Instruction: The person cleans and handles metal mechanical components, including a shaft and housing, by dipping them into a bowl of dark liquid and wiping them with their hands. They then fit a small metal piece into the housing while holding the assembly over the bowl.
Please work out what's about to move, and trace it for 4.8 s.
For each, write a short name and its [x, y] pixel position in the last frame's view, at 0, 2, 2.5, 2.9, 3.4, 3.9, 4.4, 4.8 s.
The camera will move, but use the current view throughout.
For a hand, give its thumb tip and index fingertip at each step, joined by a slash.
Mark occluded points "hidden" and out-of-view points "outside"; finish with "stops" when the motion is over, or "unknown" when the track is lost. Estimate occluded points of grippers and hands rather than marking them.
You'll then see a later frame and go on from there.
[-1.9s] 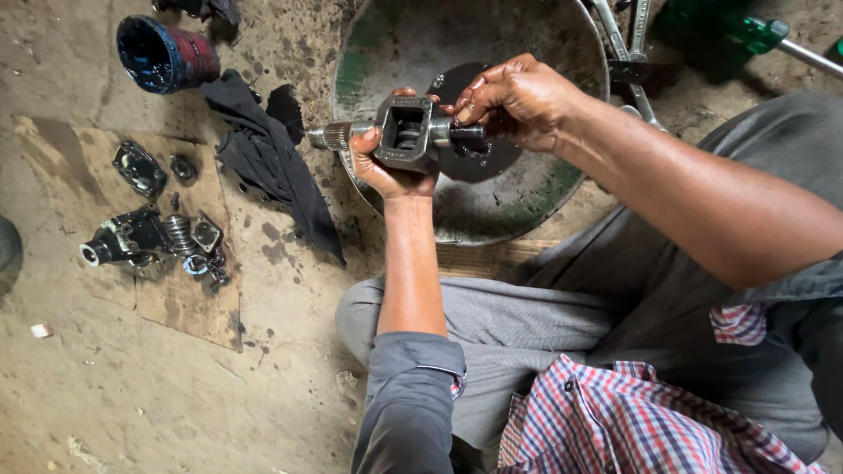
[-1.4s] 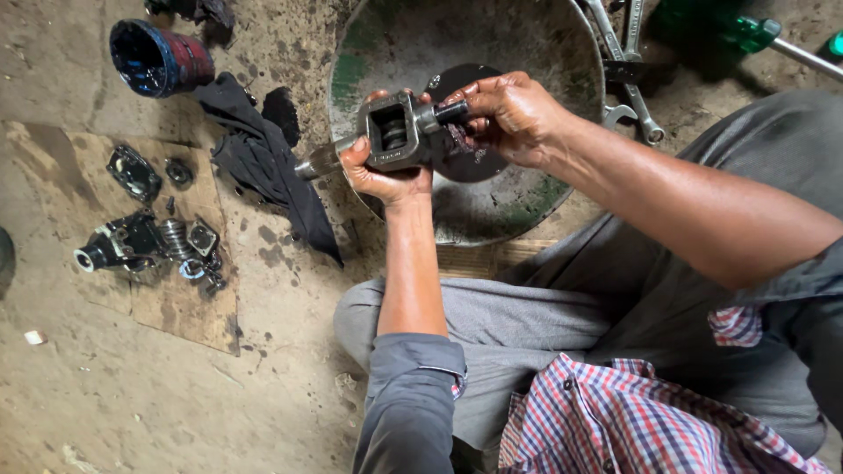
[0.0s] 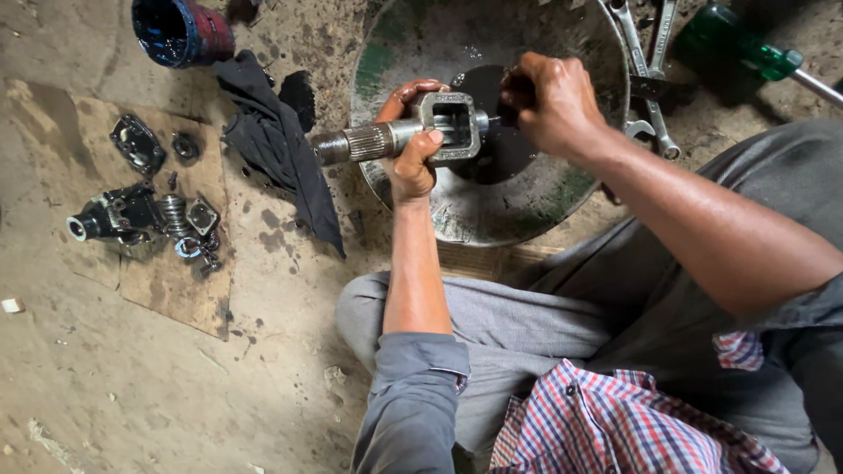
steel steering shaft with roller housing: [419, 133] [386, 77] [399, 60] [414, 62] [438, 37] [453, 30] [451, 60] [450, 61]
small soaked dark red rag: [515, 92] [534, 94] stops
green plastic bottle: hidden outside [770, 103] [655, 98] [685, 86] [710, 75] [703, 101] [687, 95]
left hand: [429, 137]/[424, 86] [346, 76]/[383, 36] [368, 51]/[402, 18] [370, 44]/[426, 18] [453, 23]/[446, 5] [460, 29]/[462, 1] [427, 33]/[445, 33] [460, 46]/[448, 18]
right hand: [514, 103]/[509, 96] outside [651, 108]/[535, 22] [573, 115]/[434, 72] [583, 110]/[447, 50] [612, 99]/[462, 42] [623, 117]/[472, 82] [612, 114]/[463, 79]

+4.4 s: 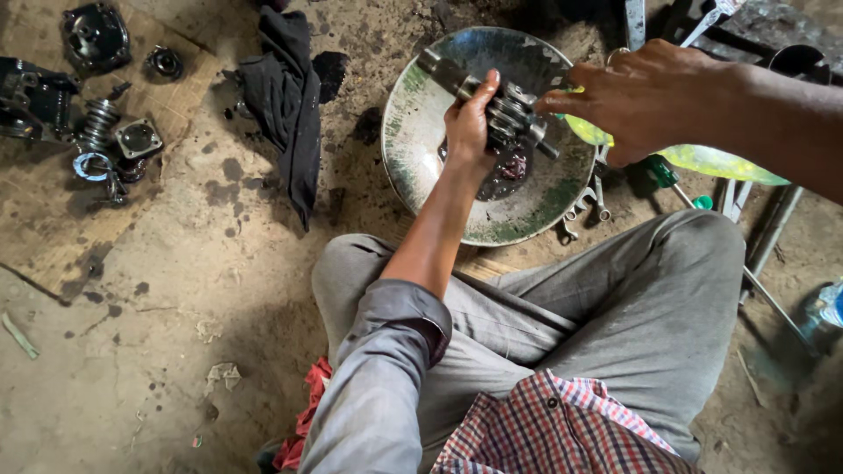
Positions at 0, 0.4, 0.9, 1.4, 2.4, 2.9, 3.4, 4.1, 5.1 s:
steel steering shaft with roller housing: [493, 105] [498, 102] [504, 113] [506, 114] [432, 95] [436, 100] [438, 100] [444, 116] [448, 121]
green plastic bottle: [672, 150] [664, 146] [665, 121] [683, 116] [814, 177] [839, 227] [839, 227] hidden hidden
left hand: [493, 77]/[496, 88] [520, 90]/[505, 79] [526, 98]/[507, 87] [529, 92]/[521, 99] [450, 92]/[430, 65] [444, 98]/[431, 81] [445, 89]/[423, 78] [440, 110]/[433, 89] [436, 105]/[430, 88]
right hand: [618, 157]/[538, 102] [612, 154]/[530, 99] [600, 134]/[528, 56] [603, 125]/[525, 49] outside outside [816, 162]/outside [478, 118]/[487, 100] [497, 143]/[489, 124]

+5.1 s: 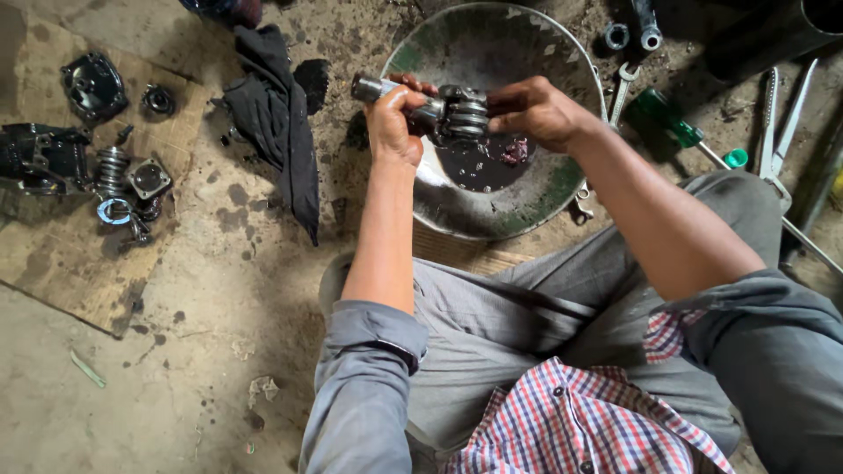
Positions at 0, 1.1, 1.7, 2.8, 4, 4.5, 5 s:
steel steering shaft with roller housing: [435, 109] [444, 105] [448, 104] [465, 125] [120, 319] [87, 300] [99, 293]
small soaked dark red rag: [514, 151] [510, 138] [516, 134] [501, 156] stops
left hand: [417, 96]/[408, 80] [410, 60]/[413, 69] [405, 82]/[399, 100] [439, 101]/[431, 101] [82, 316]/[70, 331] [38, 327]/[60, 321] [53, 316]/[82, 301]
right hand: [491, 123]/[483, 100] [503, 111]/[494, 118] [500, 124]/[514, 103] [499, 144]/[513, 144] [557, 111]/[557, 98] unknown

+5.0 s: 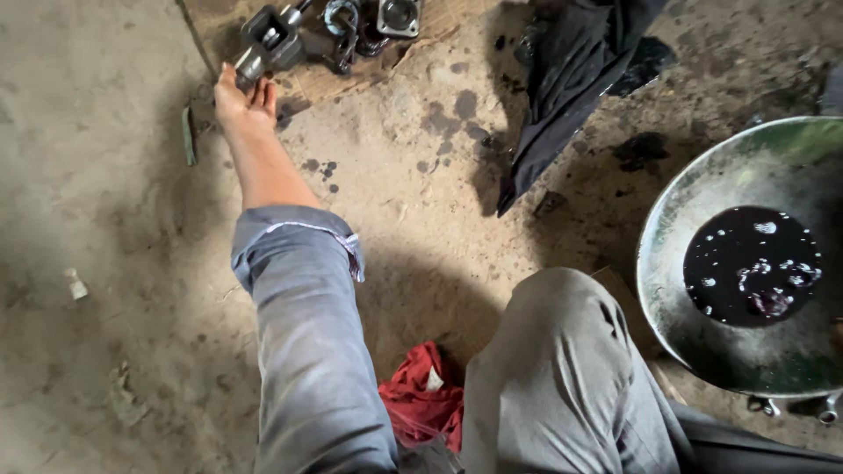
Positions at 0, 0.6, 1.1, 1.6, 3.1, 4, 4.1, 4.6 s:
steel steering shaft with roller housing: [263, 53] [288, 0] stops
small soaked dark red rag: [771, 303] [771, 303] [771, 303] hidden [750, 252] [770, 238] [766, 239] [717, 259]
metal bearing ring: [341, 16] [341, 16] [350, 8] outside [807, 242] [812, 233] [799, 232] [771, 202]
left hand: [210, 36]/[244, 45] [244, 1]/[237, 0] [335, 5]/outside outside [787, 238]/[789, 224] [796, 242]/[782, 234] [782, 242]/[769, 236] [751, 196]/[745, 199]

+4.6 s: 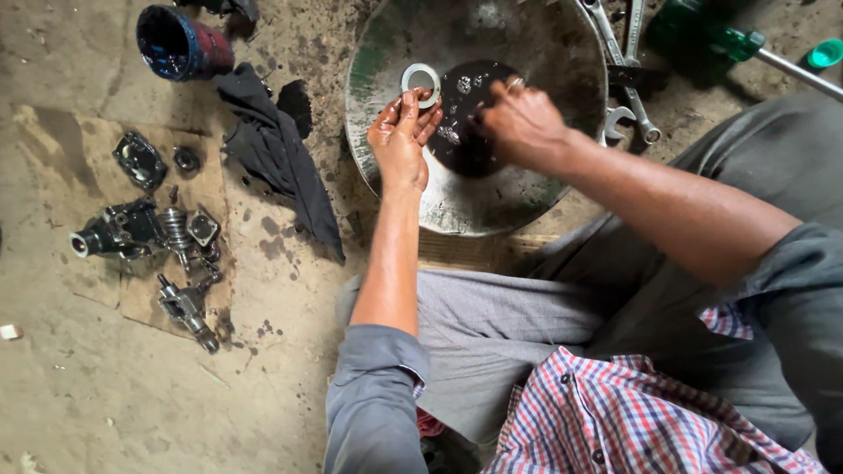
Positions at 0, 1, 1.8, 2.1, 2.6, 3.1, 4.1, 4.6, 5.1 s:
small soaked dark red rag: [482, 121] [485, 97] [491, 101] [466, 119] [470, 118] [501, 109] [479, 105] [476, 103] [469, 103]
metal bearing ring: [420, 86] [449, 103] [427, 116] [438, 122] [438, 115] [438, 109] [461, 102] [460, 87] [451, 92]
left hand: [410, 98]/[419, 93] [438, 110]/[447, 110] [370, 91]/[431, 85] [388, 89]/[448, 90] [434, 98]/[474, 94] [410, 95]/[437, 85] [455, 107]/[457, 94] [456, 103]/[448, 93] [445, 104]/[442, 96]
right hand: [493, 140]/[481, 115] [491, 97]/[472, 82] [514, 120]/[497, 112] [482, 129]/[464, 117] [468, 113]/[476, 98] [505, 120]/[502, 106] [475, 103]/[478, 84] [477, 88]/[478, 90] [469, 95]/[470, 90]

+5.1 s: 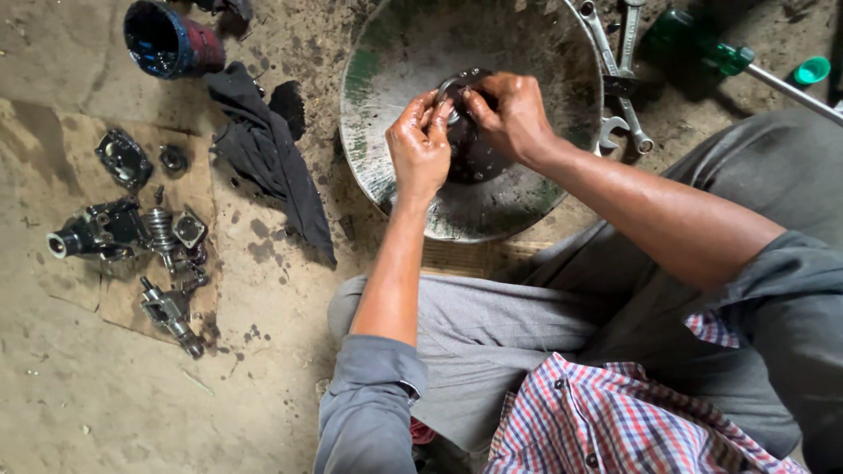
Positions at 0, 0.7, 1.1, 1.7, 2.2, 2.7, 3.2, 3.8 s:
small soaked dark red rag: [469, 105] [481, 115] [463, 104] [490, 101] [457, 129] [474, 107] [498, 97] [479, 148]
metal bearing ring: [452, 93] [422, 100] [451, 94] [405, 106] [437, 120] [442, 118] [469, 100] [417, 130]
left hand: [445, 106]/[441, 98] [411, 101]/[413, 102] [445, 110]/[439, 104] [379, 106]/[398, 93] [386, 97]/[446, 90] [423, 102]/[444, 86] [480, 114]/[461, 84] [433, 131]/[417, 118]
right hand: [468, 97]/[470, 92] [491, 120]/[476, 103] [471, 98]/[478, 90] [500, 132]/[490, 124] [461, 135]/[447, 122] [474, 115]/[473, 95] [490, 121]/[483, 90] [514, 2]/[521, 9]

